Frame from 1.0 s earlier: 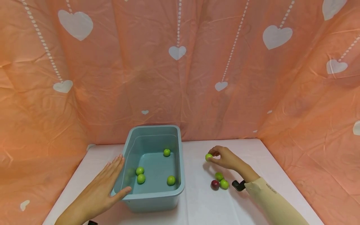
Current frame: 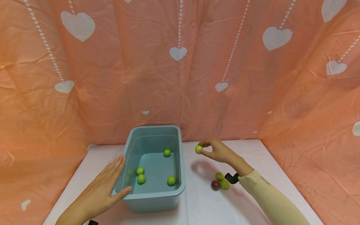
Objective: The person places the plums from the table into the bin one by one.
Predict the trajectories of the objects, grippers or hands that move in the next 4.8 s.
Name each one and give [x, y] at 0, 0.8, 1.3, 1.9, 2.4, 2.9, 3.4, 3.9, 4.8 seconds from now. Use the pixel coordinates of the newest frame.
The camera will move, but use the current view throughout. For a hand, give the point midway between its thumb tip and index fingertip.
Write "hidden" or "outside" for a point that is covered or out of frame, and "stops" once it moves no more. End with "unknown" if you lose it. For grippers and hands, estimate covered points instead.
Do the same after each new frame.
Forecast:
green plum: [199, 149] [192, 144] [185, 140] [174, 140] [164, 143] [159, 147] [154, 152] [150, 157] [150, 162]
right hand: [196, 151] [189, 146] [182, 142] [172, 141] [161, 145] [156, 148] [150, 154] [146, 159] [147, 164]

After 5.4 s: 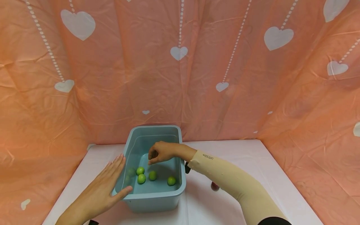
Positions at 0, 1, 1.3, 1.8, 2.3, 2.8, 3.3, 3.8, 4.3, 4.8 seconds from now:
right hand: [147, 164] [153, 152] [160, 146] [174, 143] [189, 146] [202, 154] [210, 161] [216, 167] [218, 172] [217, 176]

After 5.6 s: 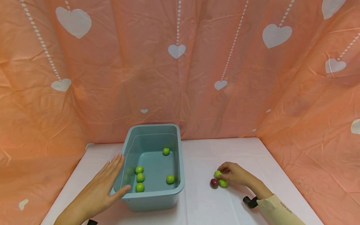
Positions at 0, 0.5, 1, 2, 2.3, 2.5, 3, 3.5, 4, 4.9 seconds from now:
green plum: [218, 175] [216, 172] [212, 164] [200, 152] [197, 150] [195, 148] [188, 144] [179, 143] [167, 147] [155, 153]
right hand: [215, 176] [214, 172] [210, 165] [197, 154] [194, 151] [192, 149] [186, 146] [176, 145] [165, 150] [153, 155]

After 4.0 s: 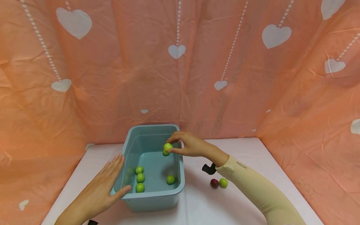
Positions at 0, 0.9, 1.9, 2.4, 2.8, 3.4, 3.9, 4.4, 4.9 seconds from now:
green plum: [168, 148] [155, 153] [147, 160] [147, 162] [147, 163] [151, 171] stops
right hand: [165, 150] [153, 155] [145, 161] [145, 163] [145, 164] [144, 158] [151, 151] [166, 146] [181, 147]

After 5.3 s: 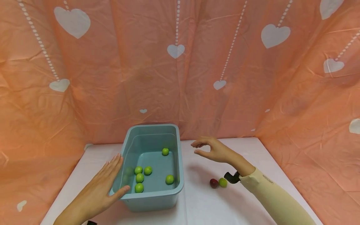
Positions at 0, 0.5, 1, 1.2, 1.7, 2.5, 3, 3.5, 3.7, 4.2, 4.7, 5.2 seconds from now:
dark red plum: [214, 183] [214, 183] [214, 183] [214, 183] [214, 183] [212, 182] [208, 175] [201, 166] [199, 163] [194, 155] [187, 149] [173, 150]
right hand: [191, 151] [200, 158] [207, 167] [210, 170] [211, 179] [210, 182] [205, 175] [199, 168] [196, 165] [191, 157] [184, 151] [171, 152]

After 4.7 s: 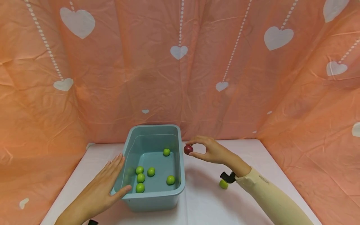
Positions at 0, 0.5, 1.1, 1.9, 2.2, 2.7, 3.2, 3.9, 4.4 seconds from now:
dark red plum: [188, 149] [175, 150] [162, 152] [154, 156] [153, 159] [151, 165] [150, 167] hidden hidden
right hand: [186, 151] [172, 153] [159, 154] [151, 158] [150, 161] [148, 167] [147, 168] [147, 162] [155, 155]

